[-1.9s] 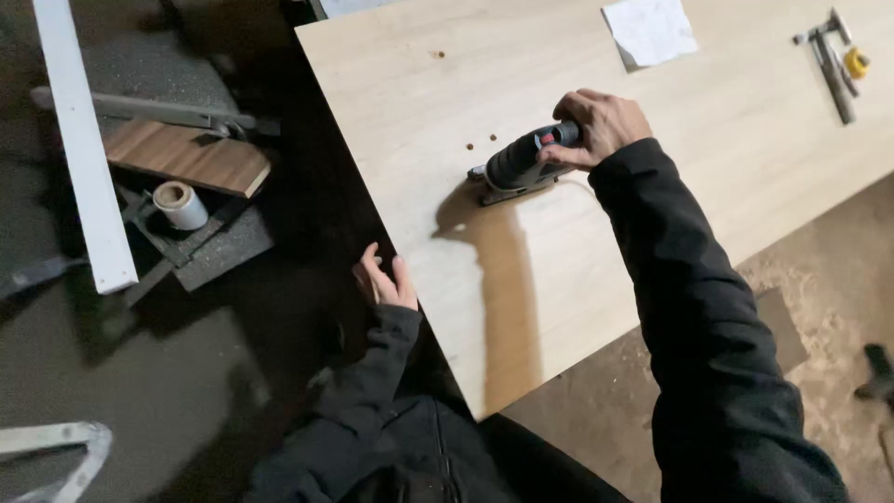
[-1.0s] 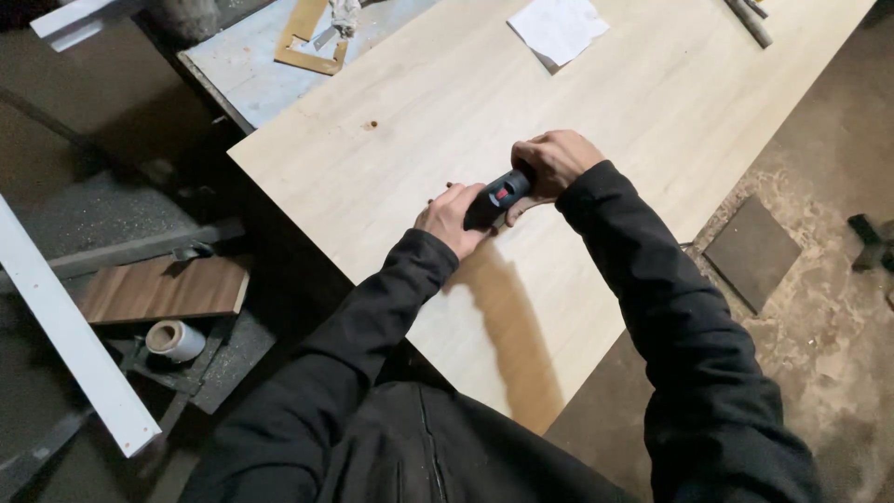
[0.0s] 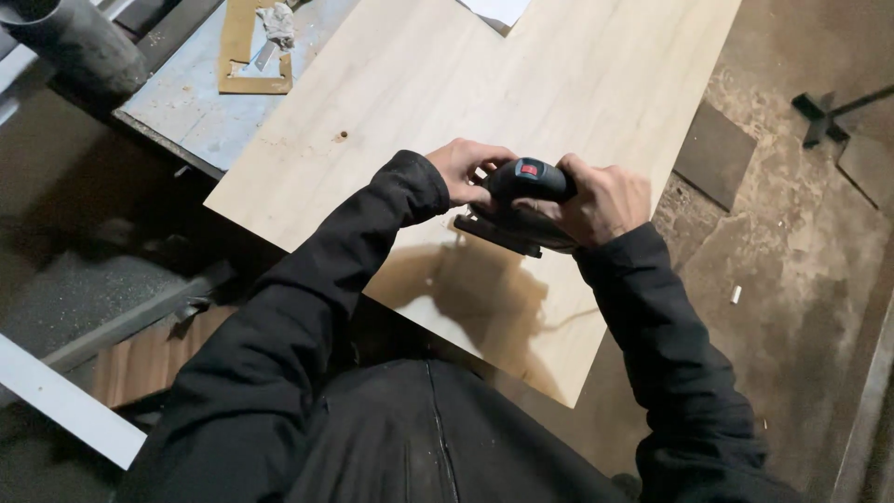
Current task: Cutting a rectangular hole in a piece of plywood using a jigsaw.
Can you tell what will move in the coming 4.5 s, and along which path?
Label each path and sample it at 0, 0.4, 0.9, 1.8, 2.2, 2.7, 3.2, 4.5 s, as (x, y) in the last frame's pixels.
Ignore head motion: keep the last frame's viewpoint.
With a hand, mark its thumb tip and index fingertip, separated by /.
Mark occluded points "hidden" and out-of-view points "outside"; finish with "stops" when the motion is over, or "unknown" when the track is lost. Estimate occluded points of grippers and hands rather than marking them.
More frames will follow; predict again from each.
blue and black jigsaw: (520, 203) (511, 196) (507, 190) (502, 196) (500, 192) stops
left hand: (490, 202)/(522, 167) (486, 195)/(519, 164) (482, 195)/(514, 163) (476, 193)/(503, 163) (473, 192)/(496, 157) (470, 188)/(493, 155) stops
right hand: (520, 203)/(561, 180) (512, 196)/(553, 179) (502, 196)/(547, 186) (508, 162)/(514, 185) (512, 164)/(522, 183) (502, 161)/(521, 193) stops

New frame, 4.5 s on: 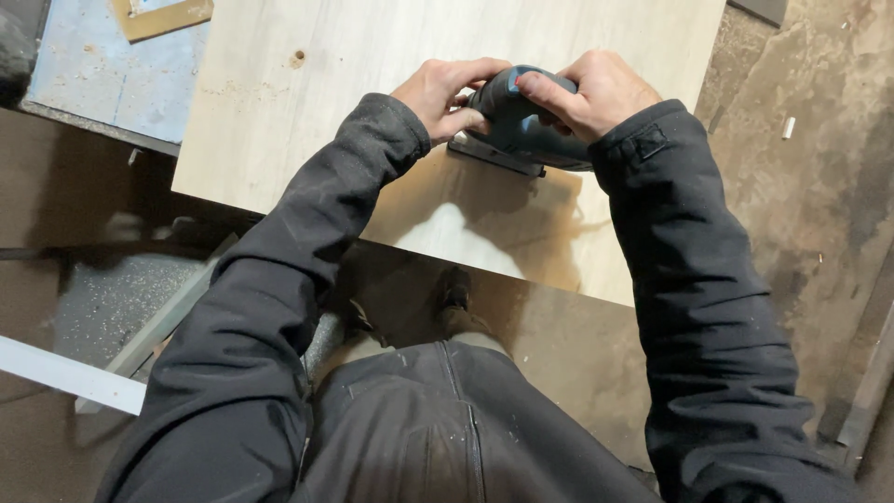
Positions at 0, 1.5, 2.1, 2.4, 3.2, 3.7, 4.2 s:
blue and black jigsaw: (525, 119) (525, 116) (528, 115) (522, 117) (508, 112) stops
left hand: (483, 122)/(516, 71) (483, 122)/(518, 68) (483, 124)/(517, 70) (450, 116)/(459, 57) (182, 123)/(169, 132) stops

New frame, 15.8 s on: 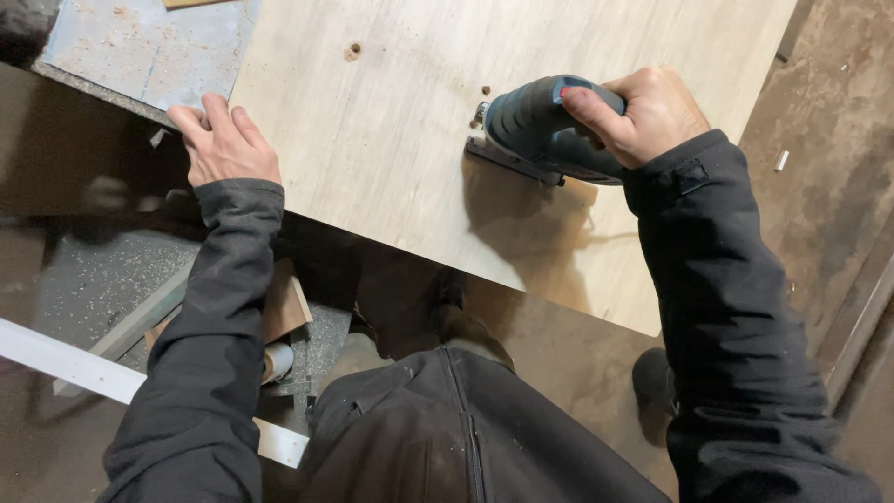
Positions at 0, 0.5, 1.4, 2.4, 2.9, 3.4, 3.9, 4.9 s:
blue and black jigsaw: (549, 130) (548, 130) (545, 129) (545, 125) (544, 124) (542, 121) (535, 117) (645, 151)
right hand: (566, 94)/(594, 129) (566, 92)/(591, 127) (563, 91)/(592, 128) (564, 87)/(591, 127) (561, 86)/(590, 125) (560, 84)/(591, 119) (553, 77)/(579, 117) (686, 177)/(704, 138)

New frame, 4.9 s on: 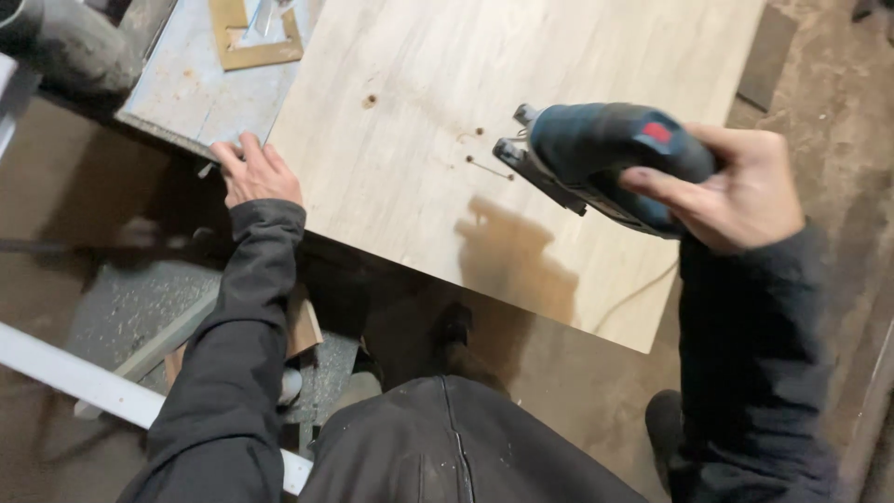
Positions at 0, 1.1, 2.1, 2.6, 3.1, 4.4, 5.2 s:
blue and black jigsaw: (598, 162) (611, 167) (587, 149) (575, 154) (579, 151) (579, 139) (582, 138)
left hand: (271, 146)/(257, 145) (317, 129)/(294, 111) (341, 110)/(311, 90) (344, 107)/(313, 88) (346, 112)/(317, 91) (300, 131)/(272, 130) (301, 136)/(274, 132)
right hand: (632, 180)/(645, 150) (631, 175)/(639, 155) (602, 172)/(613, 141) (589, 172)/(600, 147) (600, 157)/(610, 132) (586, 115)/(612, 135) (590, 102)/(604, 110)

